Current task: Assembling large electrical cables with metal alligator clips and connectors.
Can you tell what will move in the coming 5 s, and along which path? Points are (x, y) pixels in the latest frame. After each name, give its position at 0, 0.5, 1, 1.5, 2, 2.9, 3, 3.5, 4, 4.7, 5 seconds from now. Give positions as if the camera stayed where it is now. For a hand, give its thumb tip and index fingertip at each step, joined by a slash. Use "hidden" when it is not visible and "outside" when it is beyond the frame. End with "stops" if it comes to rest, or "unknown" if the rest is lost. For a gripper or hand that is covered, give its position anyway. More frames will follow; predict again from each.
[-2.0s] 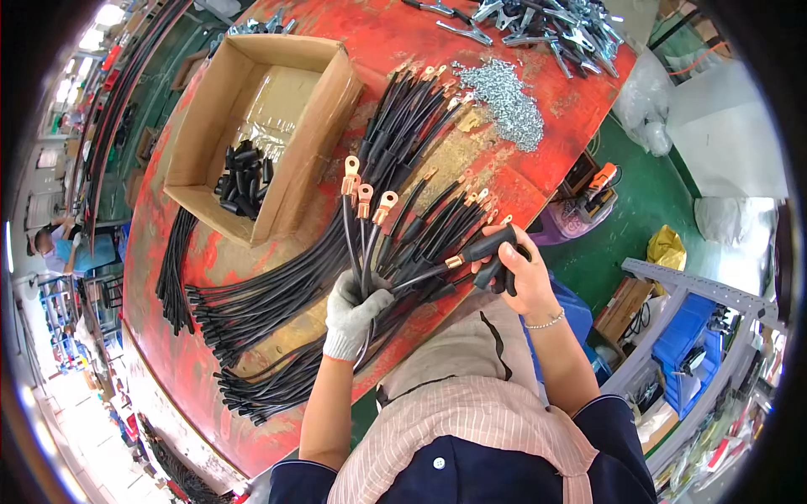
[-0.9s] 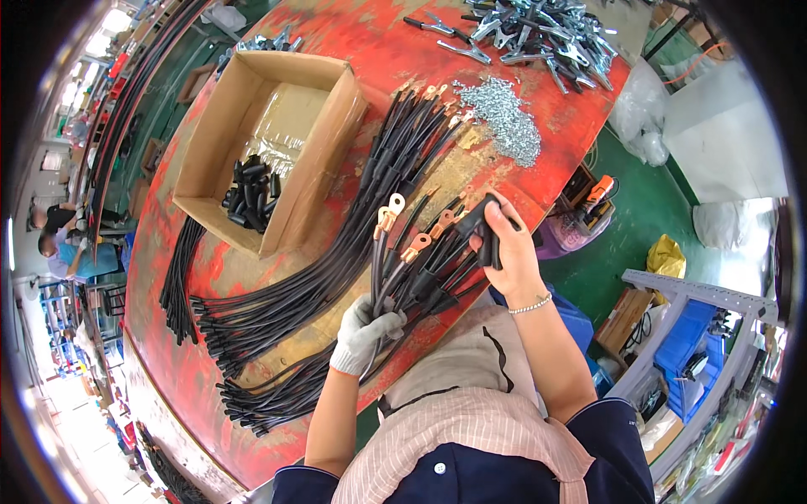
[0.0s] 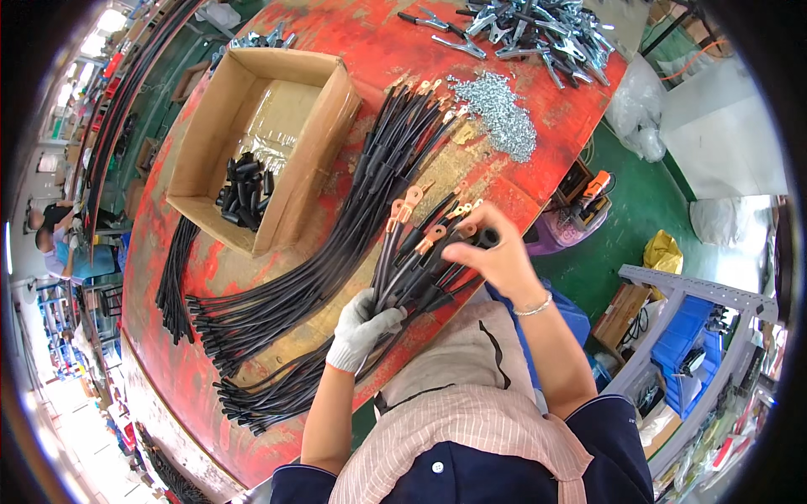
handful of black cables with copper lugs: (388, 270) (369, 265) (385, 269) (390, 273) (374, 258) (391, 269) (386, 259) (400, 272) (412, 279) hidden hidden
handful of black rubber sleeves: (479, 239) (478, 246) (495, 227) (480, 241) (456, 278) (480, 238) (423, 280) (487, 205) (455, 225) hidden hidden
left hand: (397, 315)/(391, 302) (377, 304)/(377, 294) (383, 312)/(386, 298) (390, 309)/(392, 297) (379, 302)/(377, 293) (391, 313)/(389, 298) (387, 304)/(387, 290) (391, 314)/(395, 301) (398, 316)/(401, 302) (377, 319)/(367, 294) (259, 242)/(262, 240)
right hand: (446, 254)/(461, 232) (459, 254)/(452, 230) (498, 203)/(490, 192) (458, 247)/(466, 226) (444, 278)/(441, 269) (453, 244)/(467, 221) (406, 298)/(421, 272) (489, 201)/(483, 192) (455, 226)/(459, 208) (391, 329)/(407, 320) (438, 298)/(436, 292)

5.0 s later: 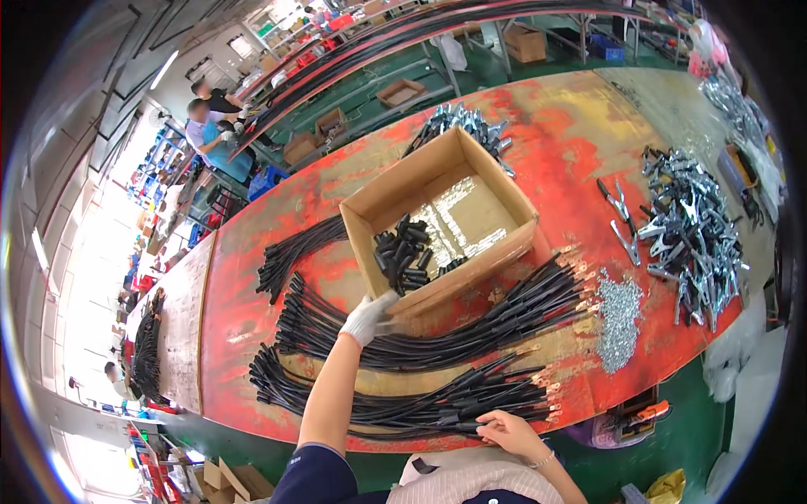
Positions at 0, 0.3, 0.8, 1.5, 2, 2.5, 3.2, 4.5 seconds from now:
open cardboard box of black sleeves: (438, 224) (429, 223) (305, 207) hidden hidden hidden hidden hidden
left hand: (389, 300)/(390, 297) (403, 308)/(403, 307) (272, 328)/(282, 321) (259, 339)/(255, 330) (324, 341)/(316, 320) outside outside outside
right hand: (479, 431)/(480, 425) (526, 422)/(527, 412) (451, 409)/(449, 398) (359, 449)/(368, 454) outside unknown

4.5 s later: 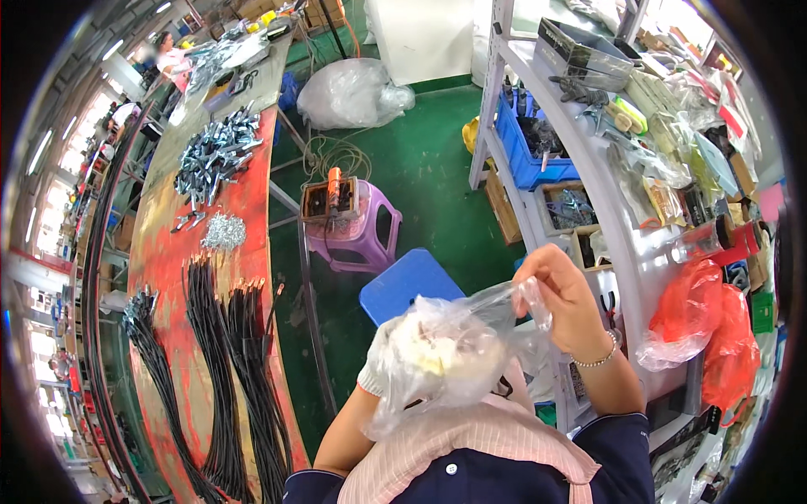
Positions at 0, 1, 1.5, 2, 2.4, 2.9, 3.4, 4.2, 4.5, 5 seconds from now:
filled bun in clear plastic bag: (441, 353) (439, 329) (443, 370) (493, 427) (538, 434) (554, 425) (573, 427) (425, 307) (465, 277) (614, 248)
left hand: (441, 340)/(451, 326) (382, 322)/(405, 315) (408, 355)/(435, 353) (448, 415)/(477, 419) (439, 446)/(468, 447) (443, 449)/(473, 450) (438, 435)/(471, 436) (386, 280)/(416, 263) (426, 255)/(440, 233) (573, 242)/(577, 221)
right hand: (524, 286)/(521, 281) (504, 317)/(486, 291) (547, 314)/(484, 307) (525, 452)/(493, 435) (532, 482)/(491, 473) (552, 478)/(520, 474) (544, 470)/(520, 465) (475, 406)/(460, 388) (561, 337)/(564, 303) (585, 287)/(612, 252)

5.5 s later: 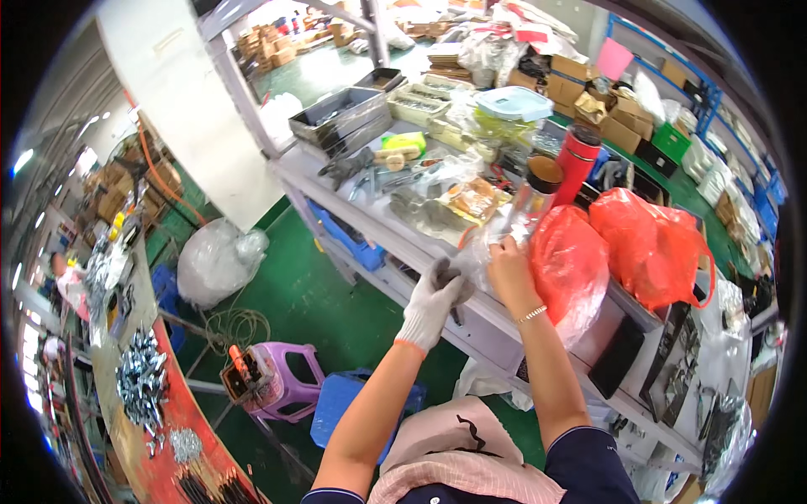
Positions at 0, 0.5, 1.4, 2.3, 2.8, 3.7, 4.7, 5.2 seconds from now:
blue plastic stool: (353, 409) (353, 409) (313, 453) (250, 475) hidden hidden hidden hidden
bundle of sleeved black cables: (240, 494) (240, 494) outside outside outside outside outside outside
left hand: (454, 282)/(444, 265) outside outside outside outside outside outside outside
right hand: (486, 264)/(488, 253) (443, 282)/(450, 251) (325, 428)/(318, 406) (192, 435)/(188, 419) (196, 440)/(190, 423) (236, 427)/(223, 424) (231, 503)/outside outside

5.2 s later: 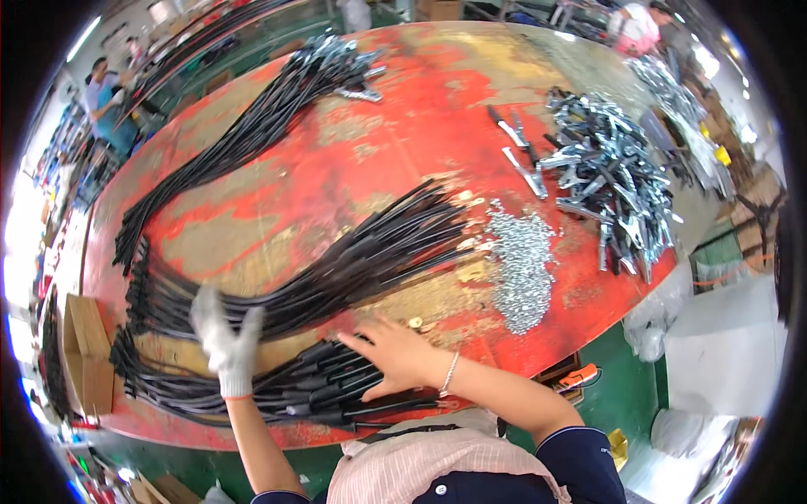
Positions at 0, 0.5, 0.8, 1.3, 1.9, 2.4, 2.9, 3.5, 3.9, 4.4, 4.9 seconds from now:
bundle of sleeved black cables: (309, 384) (319, 399) (331, 399) (326, 386) stops
bundle of long sleeved black cables: (309, 296) (331, 278) (332, 275) (341, 296) (352, 293) (318, 299) (326, 296) (366, 293) (375, 307) (391, 304) (391, 304)
metal alligator clamp with black grip: hidden (584, 208) (584, 208) (578, 208) (619, 287) (566, 312) (560, 313) (552, 339) (548, 337) (562, 339) (566, 335)
single black cable with copper lug: hidden hidden hidden hidden hidden hidden hidden hidden hidden (399, 256) (415, 226)
left hand: (258, 318)/(212, 289) (360, 288)/(335, 226) (362, 288)/(336, 229) (376, 317)/(360, 264) (409, 249)/(380, 228) (409, 277)/(396, 232) (430, 300)/(435, 250) (405, 259)/(381, 229) (414, 278)/(390, 251) (469, 307)/(459, 297) (459, 219)/(452, 228)
right hand: (368, 396)/(343, 333) (371, 426)/(346, 375) (389, 411)/(372, 359) (580, 222)/(580, 197) (632, 260)/(625, 258) (584, 300)/(570, 281) (585, 310)/(570, 288) (571, 339)/(561, 317) (563, 337)/(554, 321) (581, 333)/(566, 316) (586, 332)/(579, 313)

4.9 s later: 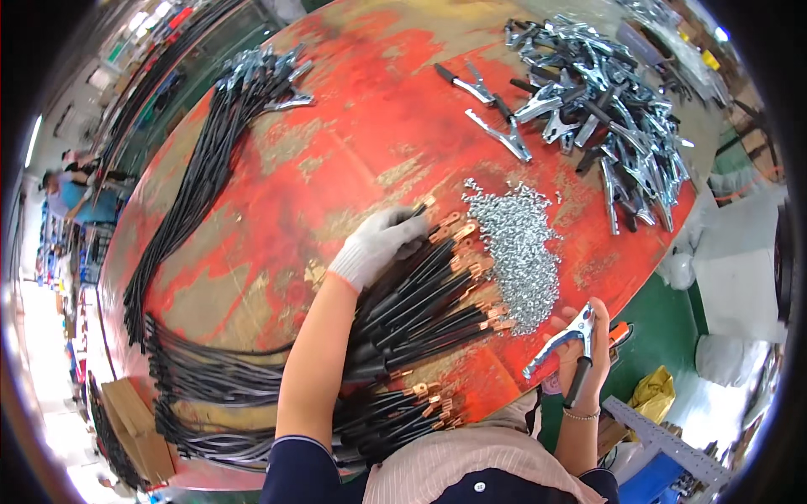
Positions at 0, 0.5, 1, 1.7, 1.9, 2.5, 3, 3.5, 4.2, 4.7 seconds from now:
metal alligator clamp with black grip: (580, 329) (577, 287) (554, 207) (510, 216) (509, 215) (518, 225) (418, 161) (441, 177) (487, 195) (504, 217)
single black cable with copper lug: (385, 239) (387, 262) (390, 273) (406, 283) (406, 282) (410, 285) (374, 273) (390, 260) (399, 269) (408, 280)
left hand: (428, 223)/(425, 231) (419, 236)/(423, 236) (433, 220)/(441, 234) (449, 254)/(442, 261) (449, 253)/(443, 262) (449, 257)/(446, 262) (401, 210)/(412, 213) (412, 218)/(424, 222) (426, 235)/(433, 225) (432, 246)/(438, 205)
right hand: (603, 323)/(593, 298) (595, 284)/(598, 255) (562, 209)/(589, 171) (513, 236)/(548, 171) (511, 236)/(543, 171) (506, 242)/(542, 175) (472, 195)/(478, 180) (462, 197)/(471, 192) (441, 201)/(448, 206) (475, 204)/(455, 225)

